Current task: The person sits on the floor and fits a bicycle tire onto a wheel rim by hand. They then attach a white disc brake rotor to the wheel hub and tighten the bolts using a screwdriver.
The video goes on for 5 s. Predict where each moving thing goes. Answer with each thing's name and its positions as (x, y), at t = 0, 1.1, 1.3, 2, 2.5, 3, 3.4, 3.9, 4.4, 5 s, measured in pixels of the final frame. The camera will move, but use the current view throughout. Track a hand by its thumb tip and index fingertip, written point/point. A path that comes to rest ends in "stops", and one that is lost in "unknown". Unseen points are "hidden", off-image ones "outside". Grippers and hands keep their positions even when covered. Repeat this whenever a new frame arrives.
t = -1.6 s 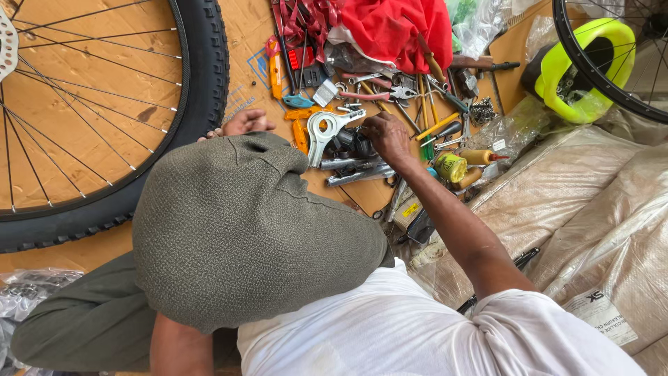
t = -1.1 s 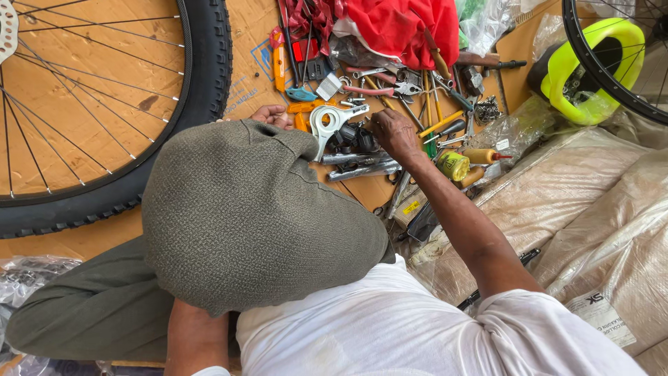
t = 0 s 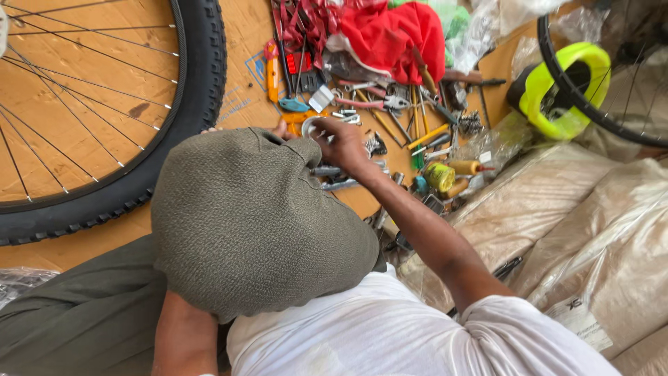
white disc brake rotor: (2, 29) (2, 29) (2, 29) (2, 29) (2, 29) (2, 29) (2, 29) (2, 29) outside outside
flat silver-white bicycle wrench: (319, 127) (327, 120) (327, 120) (346, 109) hidden hidden hidden hidden hidden hidden
left hand: (263, 137)/(275, 135) (252, 142)/(265, 144) (251, 141)/(263, 145) (301, 108)/(312, 117) (247, 91)/(262, 98) (124, 114)/(145, 117) (94, 88)/(115, 98) (46, 62)/(62, 65) (63, 59)/(73, 57) (54, 55)/(67, 53)
right hand: (322, 140)/(322, 125) (362, 105)/(364, 104) (364, 105)/(369, 104) (323, 120)/(323, 112) (369, 99)/(362, 90) (316, 72)/(316, 63) (176, 38)/(179, 29) outside (59, 3)/outside (27, 7)/outside

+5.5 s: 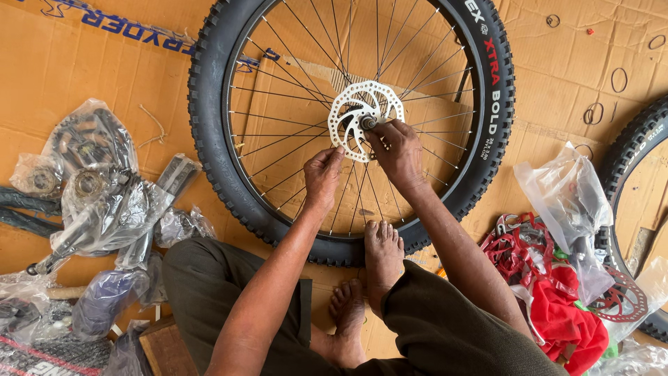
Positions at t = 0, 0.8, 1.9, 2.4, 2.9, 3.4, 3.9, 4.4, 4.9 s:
left hand: (340, 150)/(345, 153) (340, 150)/(345, 150) (339, 150)/(345, 153) (337, 150)/(344, 152) (338, 151)/(344, 152) (337, 151)/(343, 153) (338, 150)/(344, 153) (337, 149)/(342, 155) (308, 154)/(337, 157)
right hand: (369, 135)/(374, 131) (370, 135)/(375, 130) (369, 136)/(374, 133) (370, 138)/(372, 131) (367, 137)/(373, 136) (369, 140)/(370, 132) (368, 137)/(372, 134) (371, 137)/(374, 133) (358, 159)/(360, 151)

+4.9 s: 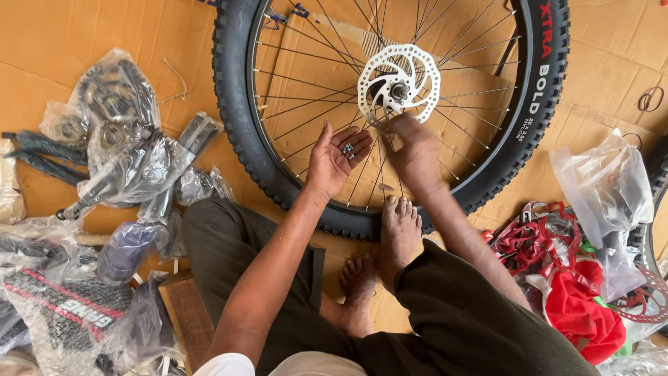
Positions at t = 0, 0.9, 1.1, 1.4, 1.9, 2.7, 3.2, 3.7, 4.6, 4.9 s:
left hand: (326, 125)/(356, 131) (361, 132)/(364, 133) stops
right hand: (379, 134)/(382, 125) (413, 106)/(412, 101) (406, 105)/(407, 100) stops

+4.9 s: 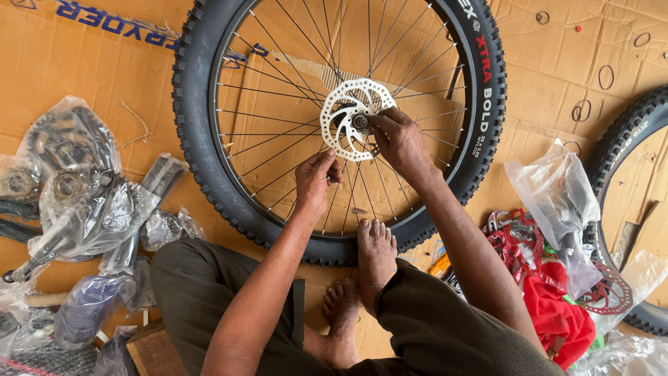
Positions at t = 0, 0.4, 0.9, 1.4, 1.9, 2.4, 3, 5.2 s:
brown wooden block: (155, 352) (155, 352) (155, 352) (155, 352) (155, 352) (155, 352) (155, 352) outside
left hand: (331, 153)/(336, 157) (330, 153)/(335, 157) (318, 162)/(339, 161) (329, 155)/(333, 155) (333, 147)/(337, 148) (334, 147)/(339, 149) (333, 147)/(338, 149) (163, 332)/(119, 335)
right hand: (370, 126)/(370, 120) (370, 125)/(377, 121) (342, 186)/(334, 179) (382, 125)/(385, 129) (373, 114)/(373, 109) stops

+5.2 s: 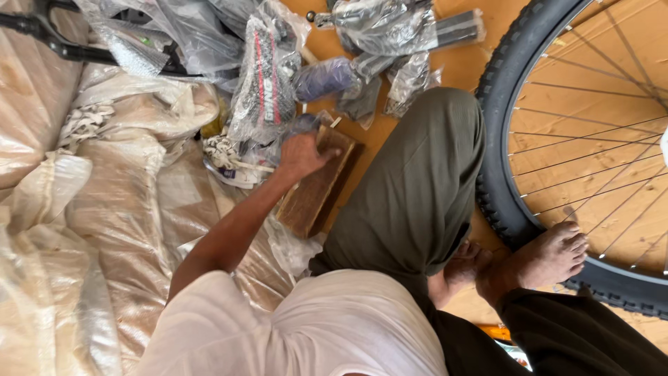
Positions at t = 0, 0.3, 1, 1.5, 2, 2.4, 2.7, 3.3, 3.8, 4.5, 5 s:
white disc brake rotor: (664, 146) (664, 146) (664, 146) (664, 146) outside outside outside outside stops
brown wooden block: (316, 183) (318, 197) (312, 203) hidden hidden hidden hidden hidden hidden hidden hidden
left hand: (342, 153)/(321, 125) (354, 179)/(323, 147) (355, 143)/(360, 130) (546, 103)/(547, 100) (629, 154)/(620, 159) (627, 155)/(617, 163) stops

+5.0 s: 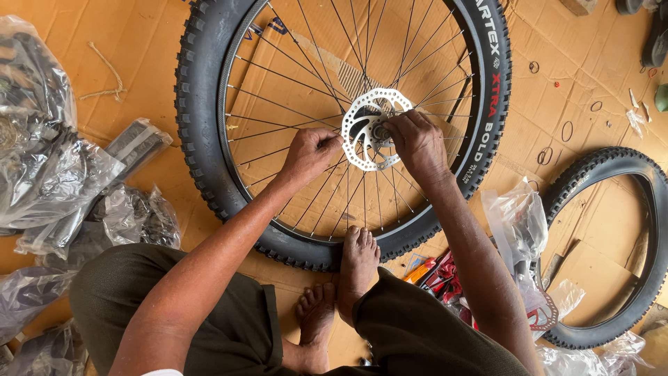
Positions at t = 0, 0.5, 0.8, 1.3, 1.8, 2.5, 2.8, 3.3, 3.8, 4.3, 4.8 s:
left hand: (341, 140)/(341, 146) (339, 141)/(340, 145) (337, 132)/(336, 137) (339, 129)/(360, 142) (338, 138)/(345, 139) (341, 142)/(343, 145) stops
right hand: (389, 126)/(392, 123) (390, 129)/(390, 121) (395, 128)/(397, 120) (346, 162)/(346, 153) (393, 130)/(398, 129) (387, 125)/(384, 118) (383, 129)/(382, 122) (384, 130)/(380, 120) (392, 134)/(381, 119) (388, 132)/(383, 121) (390, 133)/(378, 118)

